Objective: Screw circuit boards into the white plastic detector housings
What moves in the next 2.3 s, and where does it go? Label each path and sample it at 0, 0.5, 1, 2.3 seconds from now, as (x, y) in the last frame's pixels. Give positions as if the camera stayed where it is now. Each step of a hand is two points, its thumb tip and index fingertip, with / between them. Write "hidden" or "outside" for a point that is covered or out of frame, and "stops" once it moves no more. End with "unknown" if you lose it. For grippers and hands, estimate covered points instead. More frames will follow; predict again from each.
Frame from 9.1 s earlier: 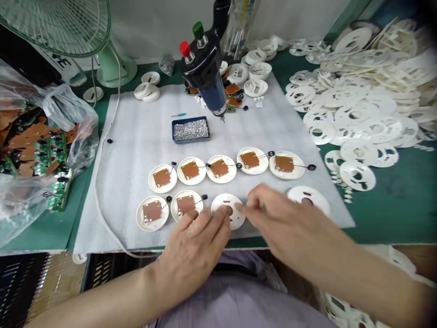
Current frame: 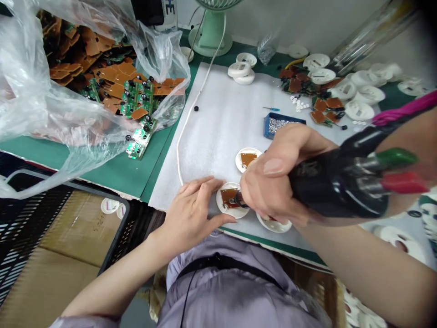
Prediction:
black and blue electric screwdriver: (314, 185) (302, 192) hidden (319, 186)

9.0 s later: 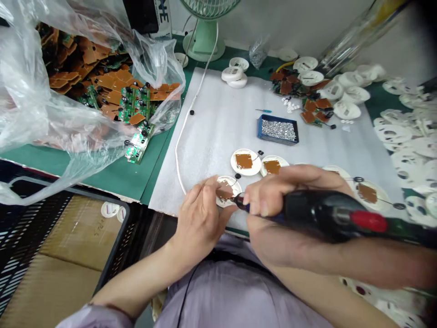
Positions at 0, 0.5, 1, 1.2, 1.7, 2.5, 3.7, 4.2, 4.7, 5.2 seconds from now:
black and blue electric screwdriver: hidden (279, 173) (273, 168) (271, 167) (274, 169) (408, 155) (373, 103) stops
white round housing with circuit board: (227, 191) (227, 195) (228, 195) (227, 195) (226, 195) (230, 186) (211, 170) (227, 187) (221, 190) (221, 190)
left hand: (233, 203)/(226, 184) (233, 213)/(225, 184) (234, 215)/(227, 182) (234, 214)/(226, 182) (234, 213)/(226, 181) (228, 203)/(243, 186) (217, 168)/(207, 159) (231, 207)/(231, 185) (213, 203)/(215, 200) (214, 204)/(213, 200)

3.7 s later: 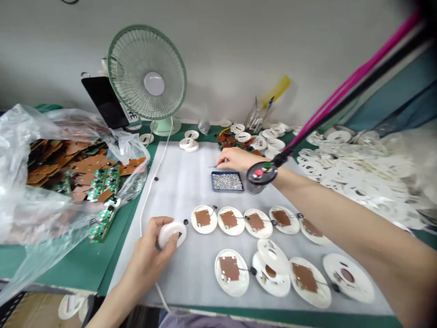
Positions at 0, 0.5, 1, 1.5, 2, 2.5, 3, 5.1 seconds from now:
black and blue electric screwdriver: (260, 177) (260, 177) (260, 177) (260, 177) (260, 177) (260, 177) (260, 177) (244, 193)
white round housing with circuit board: (171, 236) (186, 254) (186, 254) (186, 255) (186, 254) (185, 255) (185, 255) (192, 256)
small teal-handled pick tool: (216, 167) hidden hidden hidden hidden hidden hidden (191, 185)
left hand: (176, 232)/(170, 223) (188, 278)/(187, 252) (173, 276)/(178, 269) (175, 277)/(176, 270) (175, 277)/(176, 270) (175, 278)/(176, 269) (176, 279)/(176, 271) (196, 237)/(194, 222)

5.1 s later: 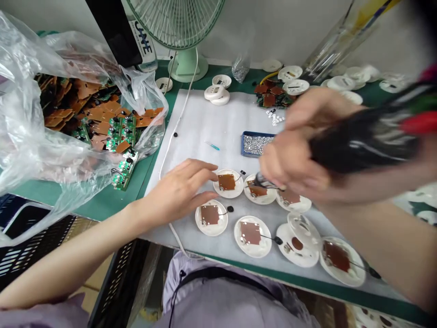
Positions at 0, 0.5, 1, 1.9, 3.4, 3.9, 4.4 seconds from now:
white round housing with circuit board: (228, 183) (221, 169) (226, 172) (236, 176) (239, 184) stops
left hand: (221, 202)/(219, 185) (223, 171)/(231, 158) (226, 179)/(238, 165) (238, 187)/(240, 178) (384, 274)/(409, 273) (400, 295)/(406, 278) (350, 283)/(357, 277)

